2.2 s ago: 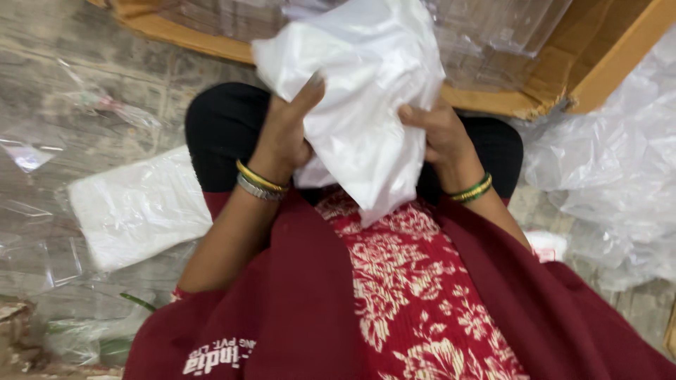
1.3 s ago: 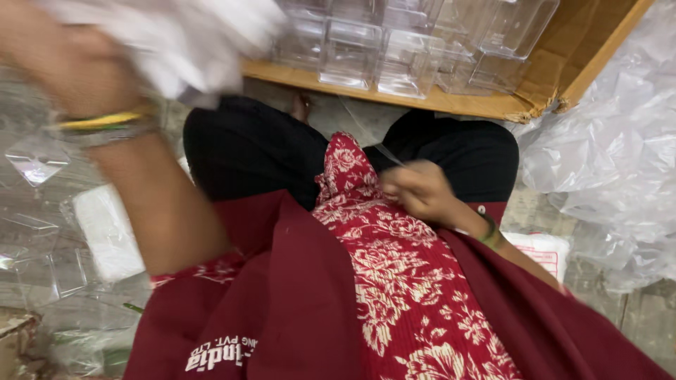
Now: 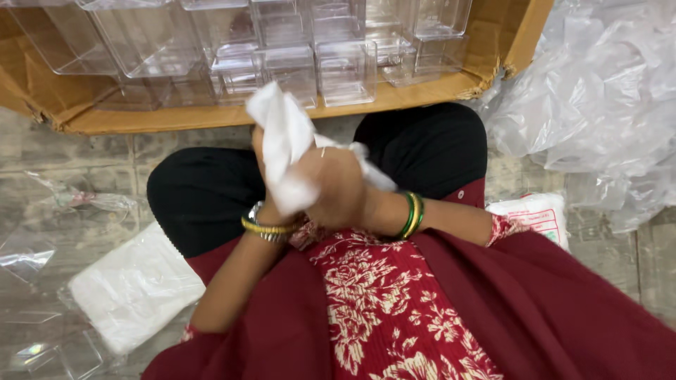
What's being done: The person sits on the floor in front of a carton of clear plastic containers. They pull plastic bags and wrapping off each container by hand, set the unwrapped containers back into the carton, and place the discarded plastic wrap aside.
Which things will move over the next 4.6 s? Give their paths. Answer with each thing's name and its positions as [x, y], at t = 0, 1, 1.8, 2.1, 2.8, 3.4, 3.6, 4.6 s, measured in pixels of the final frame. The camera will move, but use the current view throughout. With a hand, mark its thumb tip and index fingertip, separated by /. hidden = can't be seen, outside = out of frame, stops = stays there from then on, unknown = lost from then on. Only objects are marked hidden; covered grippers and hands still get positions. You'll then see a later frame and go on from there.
bunch of white plastic bags: [296, 148] [298, 144] [308, 169] [315, 172] [333, 162] [339, 144] [352, 147] [328, 173]
clear plastic bag: hidden hidden hidden [334, 131] [369, 143] [359, 117] [369, 113] [640, 120]
left hand: [290, 125]/[288, 103] [273, 122]/[276, 91] [290, 114]/[268, 96] [293, 122]/[273, 105] [318, 91]/[313, 92] [327, 68]/[326, 60] [337, 74]/[338, 85] [321, 130]/[321, 118]
right hand: [302, 157]/[296, 151] [315, 178]/[304, 161] [322, 166]/[315, 129] [358, 89]/[373, 83] [404, 53]/[409, 43] [402, 68]/[399, 44] [411, 75]/[412, 42] [634, 80]/[651, 94]

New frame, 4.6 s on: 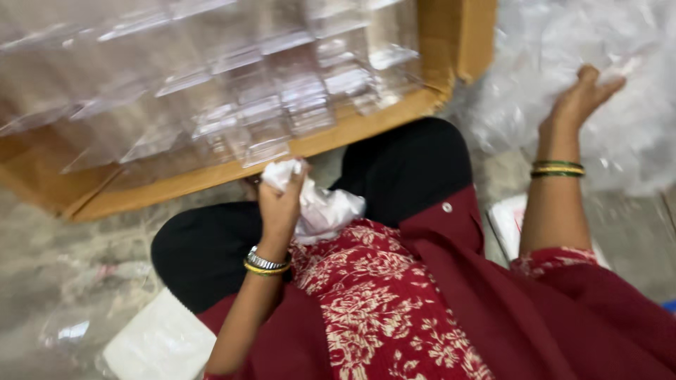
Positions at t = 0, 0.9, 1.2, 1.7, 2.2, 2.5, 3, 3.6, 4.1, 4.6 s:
bunch of white plastic bags: [317, 206] [310, 196] [294, 217] [269, 218] [271, 223] [293, 215] [275, 189] [307, 218] [233, 209] [238, 192]
clear plastic bag: hidden hidden [308, 174] [276, 196] [293, 195] [272, 202] [269, 152] [358, 198] [531, 94] hidden
clear plastic container: hidden hidden hidden hidden hidden hidden hidden [340, 171] [540, 101] hidden
left hand: [302, 168]/[301, 157] [298, 166]/[282, 148] [285, 183]/[271, 173] [219, 190]/[219, 186] [220, 178]/[233, 175] [239, 168]/[233, 163] [228, 123]/[224, 117] [305, 141]/[301, 152] [183, 145]/[176, 150] [167, 130]/[156, 147]
right hand: [603, 54]/[628, 62] [317, 160]/[309, 147] [307, 164]/[305, 146] [311, 157]/[310, 171] [305, 113]/[297, 130] [305, 126]/[304, 111] [296, 108]/[283, 100] [346, 188]/[334, 178] [563, 98]/[567, 90] [385, 45]/[385, 32]

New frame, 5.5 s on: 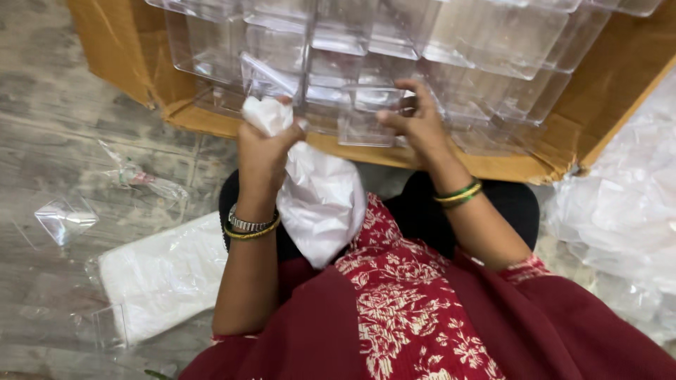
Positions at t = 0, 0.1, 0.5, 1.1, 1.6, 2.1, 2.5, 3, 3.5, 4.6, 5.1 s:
bunch of white plastic bags: [315, 190] [336, 184] [398, 184] [392, 216] [383, 222] [372, 159] [403, 204] [317, 164] [300, 149] [342, 209] [385, 211]
clear plastic bag: hidden hidden hidden [418, 182] [439, 199] [394, 150] [457, 179] [630, 170] hidden hidden hidden
clear plastic container: [372, 114] [394, 123] hidden hidden hidden hidden [456, 166] [634, 180] hidden hidden hidden
clear plastic container: hidden hidden hidden hidden hidden hidden hidden hidden hidden [365, 161] [398, 144]
left hand: [304, 121]/[295, 108] [315, 113]/[316, 102] [390, 128]/[397, 100] [394, 171]/[385, 154] [392, 158]/[392, 155] [376, 93]/[370, 103] [427, 140]/[422, 137] [292, 90]/[269, 90] [266, 87]/[240, 87] [319, 138]/[333, 120] [364, 134]/[374, 104]
right hand: [380, 116]/[397, 86] [402, 125]/[420, 95] [411, 146]/[415, 138] [435, 161]/[435, 154] [495, 125]/[482, 133] [431, 110]/[429, 94] [445, 159]/[430, 143] [641, 182]/[653, 173] unknown

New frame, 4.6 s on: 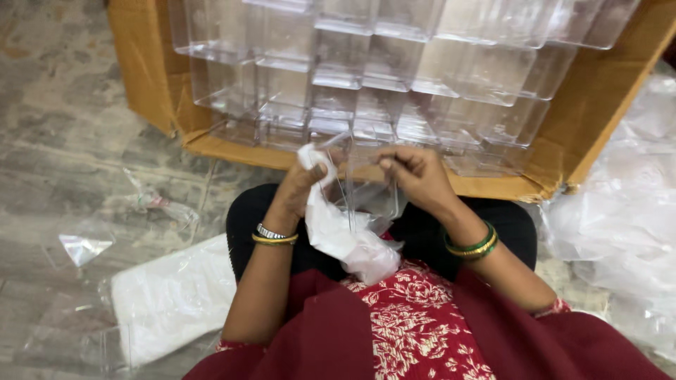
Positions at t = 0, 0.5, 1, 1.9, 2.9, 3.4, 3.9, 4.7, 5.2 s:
bunch of white plastic bags: [343, 230] [383, 231] [388, 239] [389, 239] [388, 212] [381, 231] [378, 223] [401, 232] [390, 230]
clear plastic bag: hidden hidden hidden hidden [396, 169] [403, 200] [413, 210] [429, 165] [484, 221]
clear plastic container: [364, 185] [393, 168] [403, 174] [400, 181] hidden hidden hidden hidden hidden
left hand: [322, 163]/[335, 149] [361, 158]/[372, 133] [393, 183]/[387, 150] [395, 176]/[390, 148] [381, 169]/[370, 140] [380, 171]/[373, 162] [386, 163]/[380, 163] [400, 160]/[396, 157] [405, 169]/[394, 169]
right hand: [382, 162]/[374, 157] [408, 205]/[419, 180] [418, 210]/[455, 135] [402, 222]/[423, 148] [410, 162]/[405, 150] [432, 174]/[434, 171] [472, 146]/[476, 144] [459, 161]/[443, 140] [493, 215]/[485, 195]

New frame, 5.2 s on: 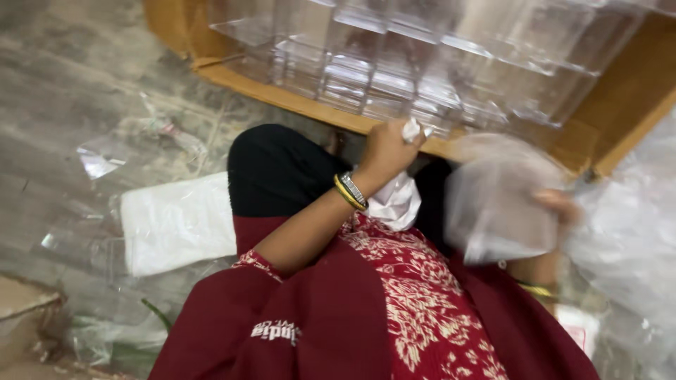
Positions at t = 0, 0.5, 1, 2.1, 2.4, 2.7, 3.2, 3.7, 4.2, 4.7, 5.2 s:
bunch of white plastic bags: [396, 195] [276, 109] [281, 109] [371, 158] [388, 169] [381, 190] [382, 190] [374, 178] [354, 180] [374, 163] [373, 206]
clear plastic bag: hidden hidden hidden hidden hidden [402, 147] [395, 149] [399, 157] [374, 140] [387, 140] [415, 206]
left hand: [423, 132]/[412, 131] [265, 16]/outside [279, 26]/outside [356, 78]/[383, 70] [385, 108]/[398, 89] [389, 137]/[380, 117] [374, 119]/[369, 113] [371, 106]/[370, 102] [359, 107]/[351, 105] [368, 91]/[369, 90] [408, 159]/[405, 160]

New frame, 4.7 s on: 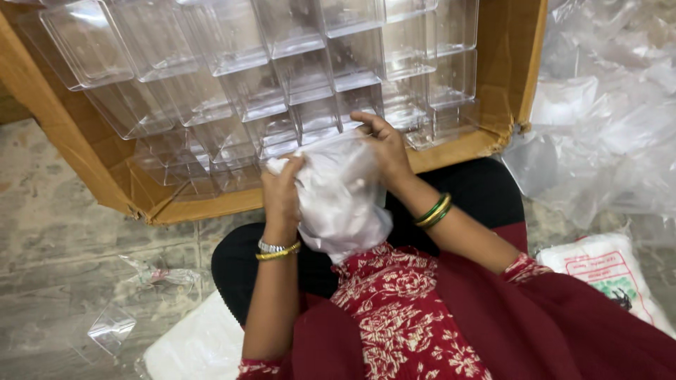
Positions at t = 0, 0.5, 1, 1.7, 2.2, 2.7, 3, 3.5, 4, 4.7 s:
bunch of white plastic bags: [338, 211] [356, 249] [361, 229] [368, 218] [348, 203] [354, 228] [292, 161] [273, 106] [421, 259] [390, 261]
clear plastic bag: [340, 185] [390, 232] [642, 142] hidden hidden hidden hidden hidden hidden hidden
clear plastic bag: hidden hidden hidden hidden [375, 160] [379, 195] [339, 76] [305, 22] [497, 147] [511, 209]
clear plastic container: hidden [401, 216] [648, 143] hidden hidden hidden hidden hidden hidden hidden
clear plastic container: hidden hidden hidden hidden hidden hidden hidden hidden [502, 159] [517, 215]
left hand: [300, 158]/[301, 156] [363, 194]/[362, 195] [352, 203]/[341, 179] [356, 183]/[343, 171] [333, 145]/[335, 137] [320, 156]/[315, 159] [262, 27]/[254, 36] outside [441, 173]/[444, 180] [400, 187]/[393, 195]
right hand: [356, 139]/[349, 126] [399, 205]/[391, 209] [635, 132]/[670, 127] [380, 182]/[382, 171] [397, 124]/[395, 120] [415, 106]/[424, 93] outside outside [517, 163]/[504, 148] [543, 204]/[535, 194]

